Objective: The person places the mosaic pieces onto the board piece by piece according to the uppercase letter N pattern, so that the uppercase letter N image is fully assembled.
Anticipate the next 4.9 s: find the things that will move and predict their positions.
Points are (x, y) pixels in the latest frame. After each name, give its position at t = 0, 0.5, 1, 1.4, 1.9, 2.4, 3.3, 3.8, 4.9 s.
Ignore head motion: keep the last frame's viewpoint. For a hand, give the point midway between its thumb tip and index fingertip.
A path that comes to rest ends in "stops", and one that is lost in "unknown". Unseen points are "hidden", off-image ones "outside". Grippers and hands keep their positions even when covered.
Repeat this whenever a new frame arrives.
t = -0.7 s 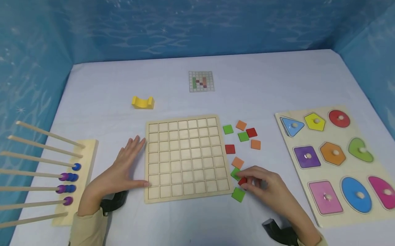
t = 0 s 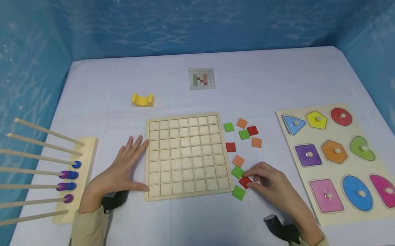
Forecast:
red square mosaic tile: (245, 182) (246, 181) (248, 180) (243, 173) (214, 164) (202, 171) stops
right hand: (252, 182) (252, 183) (254, 181) (250, 174) (221, 167) (207, 173) (214, 167) (247, 164) (248, 160)

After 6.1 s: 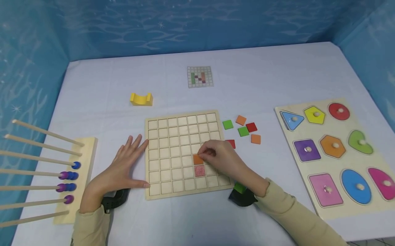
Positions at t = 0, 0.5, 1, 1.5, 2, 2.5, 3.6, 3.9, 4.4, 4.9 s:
orange square mosaic tile: (256, 139) (255, 139) (255, 139) (254, 140) (253, 142) (209, 141) (196, 148) stops
right hand: (205, 157) (229, 140) (262, 138) (261, 141) (263, 139) (219, 139) (212, 136) (242, 117) (248, 121) (247, 120)

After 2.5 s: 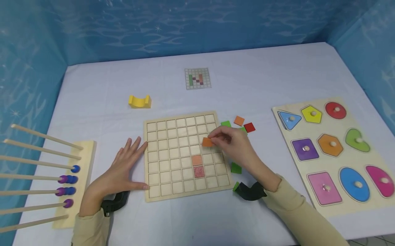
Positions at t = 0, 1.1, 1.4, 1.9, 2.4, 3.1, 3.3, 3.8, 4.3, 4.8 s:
orange square mosaic tile: (207, 142) (195, 150) stops
orange square mosaic tile: (239, 120) (239, 120) (239, 121) (238, 122) (237, 123) (195, 136) (194, 137) stops
right hand: (217, 140) (210, 137) (240, 117) (246, 121) (245, 121) (204, 132) (202, 134) (201, 137) (230, 118) (232, 126)

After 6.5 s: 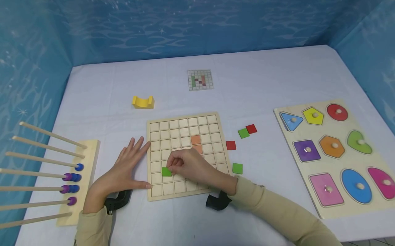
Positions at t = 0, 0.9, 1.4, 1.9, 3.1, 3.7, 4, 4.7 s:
green square mosaic tile: (244, 133) (244, 133) (243, 132) (245, 134) (166, 159) (166, 165) stops
right hand: (175, 170) (198, 145) (247, 131) (249, 134) (173, 156) (173, 161) (196, 148) (245, 166)

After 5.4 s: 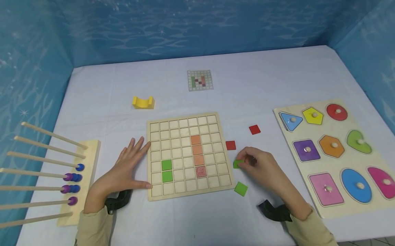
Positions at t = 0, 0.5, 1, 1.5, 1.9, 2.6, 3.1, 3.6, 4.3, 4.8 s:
green square mosaic tile: (238, 164) (209, 144) (169, 147) (166, 155) stops
green square mosaic tile: (241, 189) (241, 189) (241, 189) (241, 189) (241, 189) (241, 189) (241, 188) (244, 177) (244, 168) (219, 142)
right hand: (244, 163) (215, 141) (177, 143) (173, 151) (175, 147) (243, 155) (245, 184) (248, 179) (249, 170) (226, 142)

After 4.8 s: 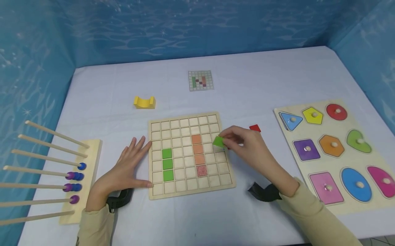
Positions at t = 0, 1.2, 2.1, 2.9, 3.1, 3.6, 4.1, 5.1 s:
green square mosaic tile: (219, 141) (166, 144) stops
red square mosaic tile: (231, 145) (231, 145) (231, 145) (233, 144) (224, 134) (179, 143) (177, 151) (178, 152)
right hand: (227, 141) (173, 140) (240, 139) (239, 141) (232, 131) (188, 140) (185, 148) (262, 131)

